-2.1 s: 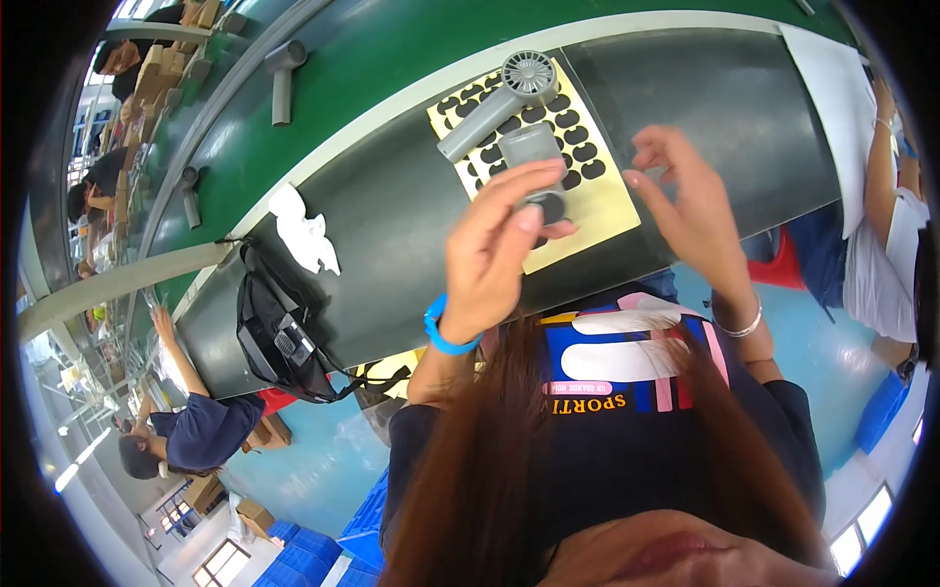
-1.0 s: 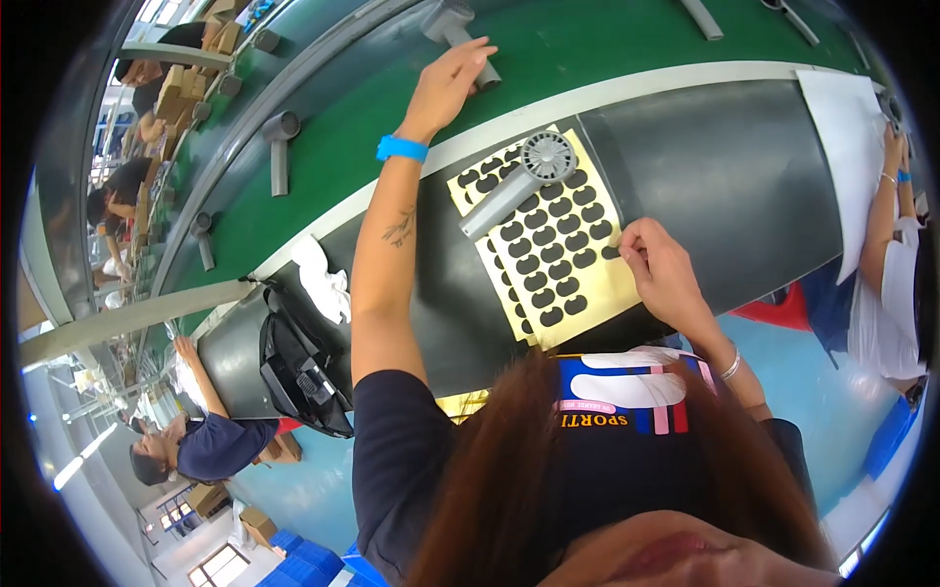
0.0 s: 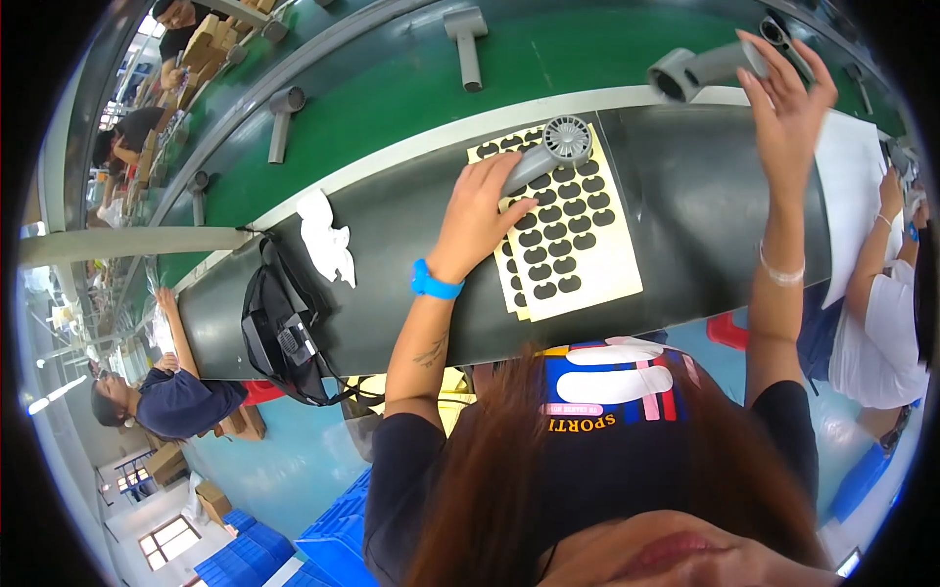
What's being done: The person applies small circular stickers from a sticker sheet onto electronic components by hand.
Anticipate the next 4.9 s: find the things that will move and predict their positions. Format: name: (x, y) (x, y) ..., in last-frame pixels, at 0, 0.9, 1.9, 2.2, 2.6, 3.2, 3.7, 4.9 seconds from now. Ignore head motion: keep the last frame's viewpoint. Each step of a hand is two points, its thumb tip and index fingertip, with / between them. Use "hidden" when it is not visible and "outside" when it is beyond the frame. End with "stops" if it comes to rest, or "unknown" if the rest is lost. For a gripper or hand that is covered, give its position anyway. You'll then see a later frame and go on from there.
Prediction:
gray handheld fan with grille: (543, 156) (370, 218) stops
gray plastic fan housing: (705, 68) (568, 207) (560, 184) (561, 182) (563, 182) (561, 182) (564, 182) (546, 158)
black round sticker: hidden hidden (595, 227) (597, 224) (598, 227) (595, 230) (597, 230) (547, 187)
left hand: (530, 197)/(520, 155) (571, 237)/(555, 175) (592, 257)/(584, 192) (597, 260)/(591, 195) (595, 254)/(592, 199) (587, 247)/(591, 204) (589, 247)/(592, 205) (560, 193)/(558, 158)
right hand: (749, 74)/(793, 50) (606, 227)/(658, 143) (620, 232)/(644, 174) (624, 226)/(643, 173) (624, 230)/(642, 174) (623, 232)/(639, 178) (626, 232)/(640, 177) (594, 209)/(588, 155)

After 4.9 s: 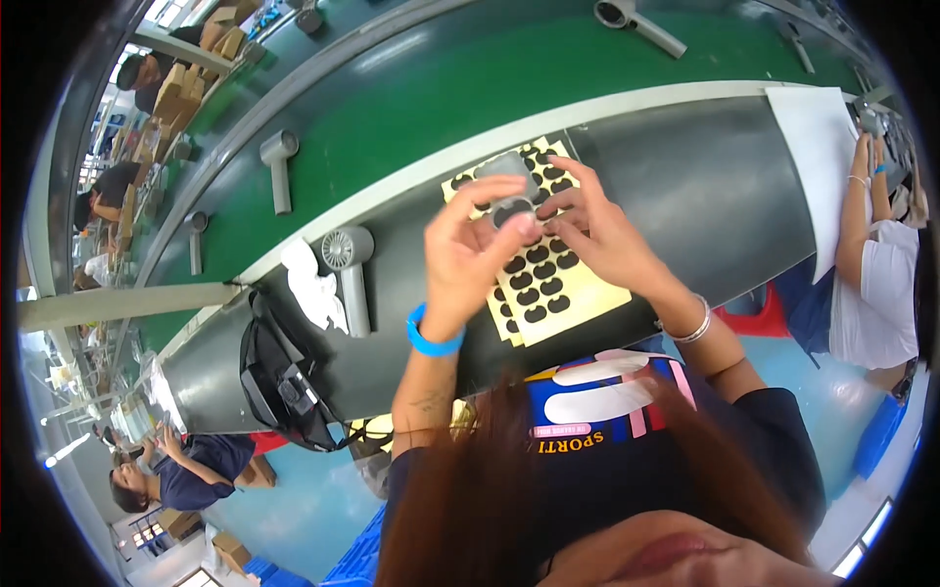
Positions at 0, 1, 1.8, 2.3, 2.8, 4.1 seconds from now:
gray plastic fan housing: (507, 188) (262, 175) stops
gray plastic fan housing: (639, 25) (607, 26) (549, 114) (514, 222) (527, 236) (528, 240)
black round sticker: hidden (578, 240) (576, 237) (580, 245) (590, 261) (568, 272)
left hand: (526, 219)/(519, 185) (572, 59)/(589, 33) (548, 134)/(543, 93) (524, 235)/(507, 202) (542, 269)/(541, 228) (555, 286)/(561, 241)
right hand: (563, 226)/(549, 174) (588, 248)/(595, 233) (585, 242)/(592, 230) (595, 240)/(597, 236) (610, 250)/(623, 204) (588, 265)/(600, 224)

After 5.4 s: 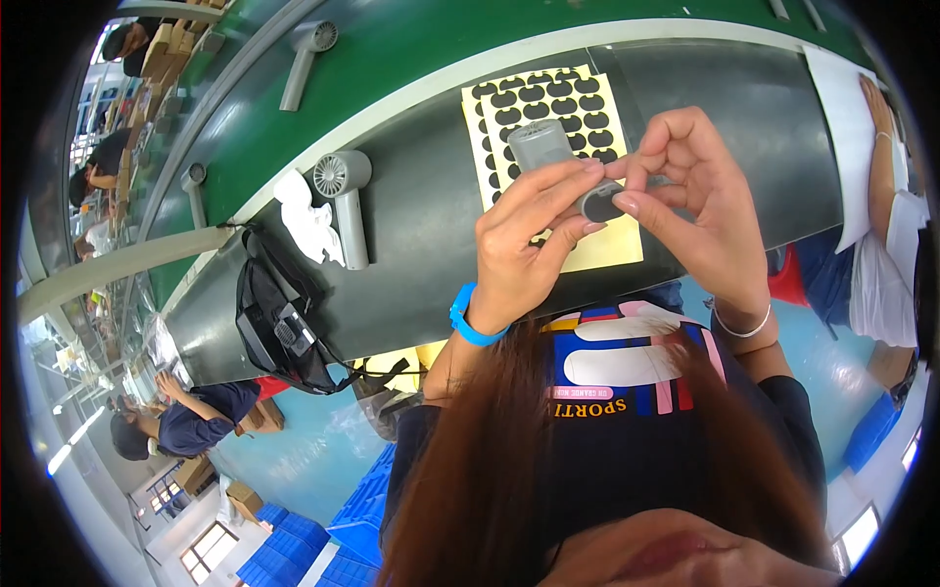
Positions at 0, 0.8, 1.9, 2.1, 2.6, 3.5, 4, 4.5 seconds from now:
gray plastic fan housing: (555, 158) (560, 157) outside (296, 4) stops
gray plastic fan housing: (777, 9) (777, 9) (777, 9) (777, 9) (777, 9) outside (850, 116) (789, 329)
yellow sheet of black stickers: (558, 170) (558, 170) (575, 143) (608, 135) stops
left hand: (581, 218)/(596, 170) (599, 222)/(596, 174) outside outside (603, 131)/(610, 90) (591, 133)/(598, 94) (563, 101)/(547, 55) (605, 156)/(609, 99)
right hand: (624, 198)/(643, 150) (633, 198)/(643, 143) (577, 225)/(548, 184) (646, 141)/(631, 123) (634, 159)/(642, 149) outside (684, 38)/outside (633, 168)/(651, 88)

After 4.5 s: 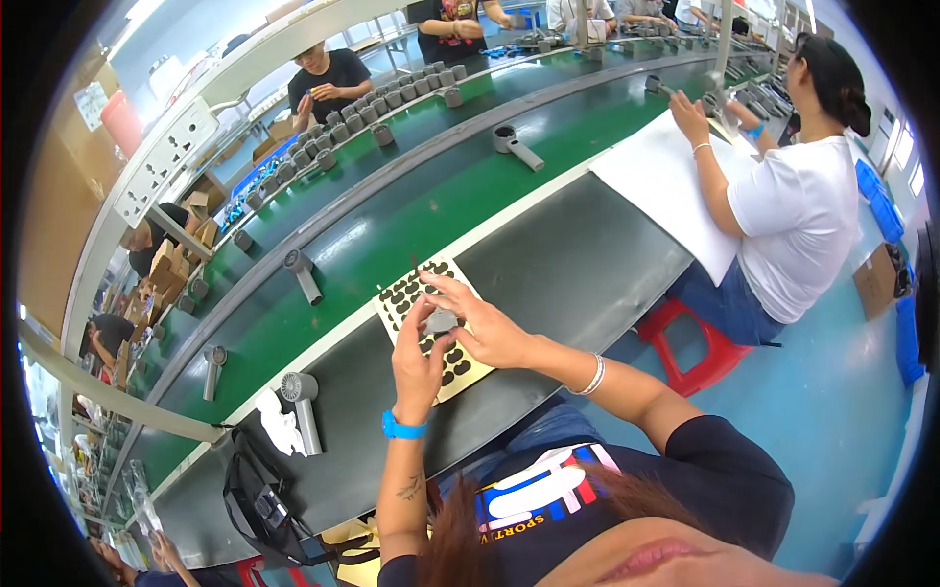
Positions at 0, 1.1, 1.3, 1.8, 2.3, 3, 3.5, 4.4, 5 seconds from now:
gray plastic fan housing: (441, 320) (357, 247) (359, 261) (316, 266) (332, 265) (350, 270) (352, 268) (361, 272) (363, 275)
yellow sheet of black stickers: (438, 330) (420, 282) (421, 288) (450, 311) (415, 294) stops
black round sticker: hidden (438, 268) (431, 256) (461, 314) (424, 312) (426, 316) (428, 317) (431, 320) (436, 322)
left hand: (444, 335)/(423, 297) (414, 331)/(407, 313) (426, 354)/(432, 331) (413, 338)/(401, 316) (429, 333)/(413, 304) (433, 341)/(422, 306) (431, 336)/(424, 305) (432, 332)/(427, 309) (436, 335)/(431, 310)
right hand: (456, 332)/(430, 279) (455, 265)/(451, 258) (444, 281)/(436, 252) (469, 331)/(469, 315) (437, 307)/(431, 263) (439, 310)/(437, 272) (440, 311)/(439, 273) stops

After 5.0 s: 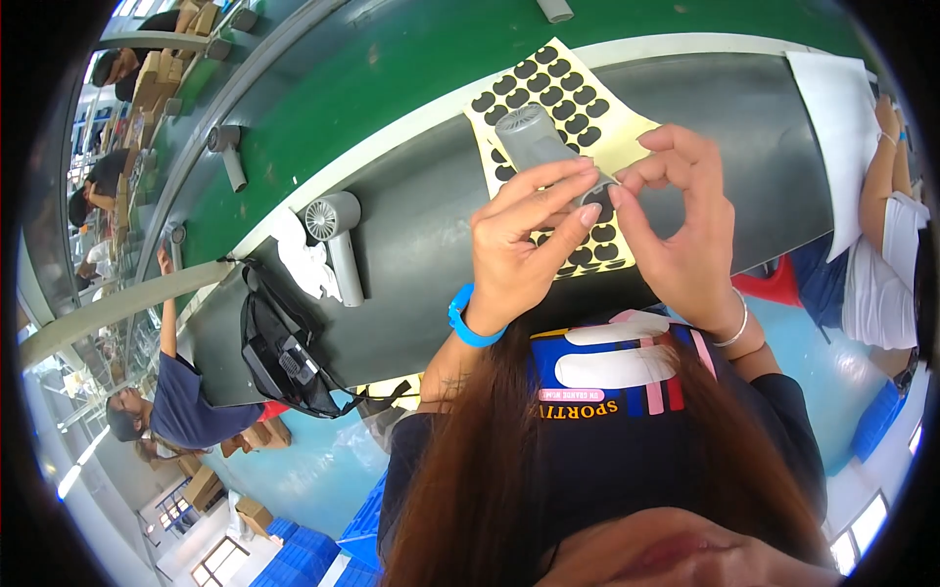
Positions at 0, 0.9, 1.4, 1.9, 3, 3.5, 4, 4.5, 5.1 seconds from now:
gray plastic fan housing: (542, 148) outside (327, 37) stops
gray plastic fan housing: (554, 9) (554, 9) (554, 9) (461, 5) (557, 155) stops
left hand: (583, 212)/(590, 172) (437, 28)/(424, 20) (508, 26)/(467, 25) (472, 9)/outside (590, 230)/(592, 169) (591, 229)/(591, 171) (591, 226)/(594, 175) stops
right hand: (620, 194)/(644, 137) (606, 206)/(617, 191) (613, 201)/(622, 194) (628, 198)/(633, 194) (623, 207)/(644, 161) (622, 207)/(642, 161) (621, 210)/(642, 163) (628, 213)/(654, 162) (620, 235)/(662, 198)

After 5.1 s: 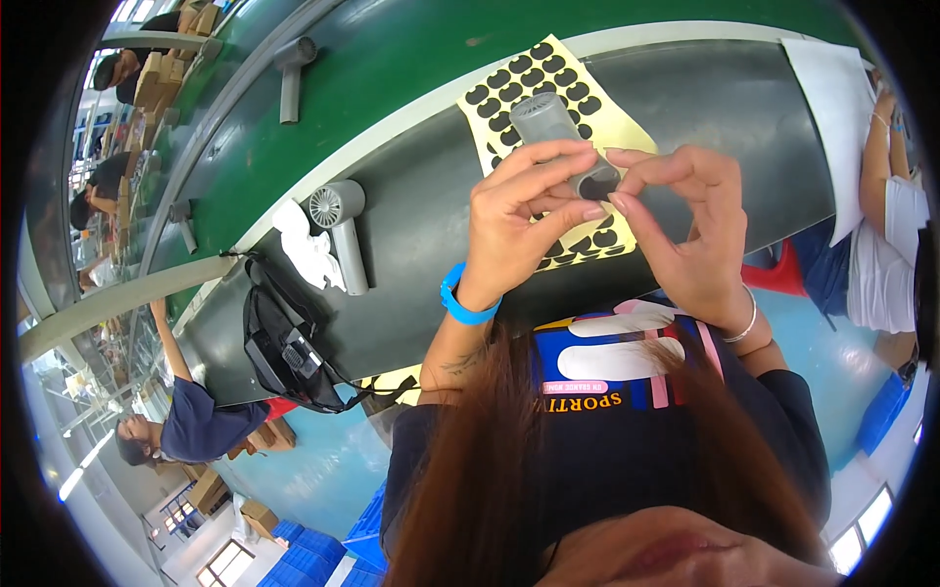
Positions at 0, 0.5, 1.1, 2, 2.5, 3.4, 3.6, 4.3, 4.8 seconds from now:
gray plastic fan housing: (557, 136) (552, 134) (552, 135) (550, 135) (553, 136) (553, 137) (552, 137) (544, 140) (441, 27)
black round sticker: (596, 188) (601, 187) (598, 183) (604, 183) (595, 187) (597, 185) (595, 186) (583, 183) (454, 63)
left hand: (588, 205)/(594, 157) (583, 210)/(581, 144) (578, 199)/(584, 150) (585, 198)/(598, 153) (578, 201)/(585, 157) (583, 196)/(588, 156) (584, 193)/(593, 157) (567, 191)/(578, 154) (482, 59)/(470, 41)
right hand: (619, 206)/(657, 164) (631, 183)/(664, 132) (628, 177)/(651, 136) (634, 179)/(656, 135) (626, 183)/(648, 139) (628, 180)/(646, 135) (626, 180)/(642, 136) (618, 167)/(636, 110) (585, 178)/(588, 151)

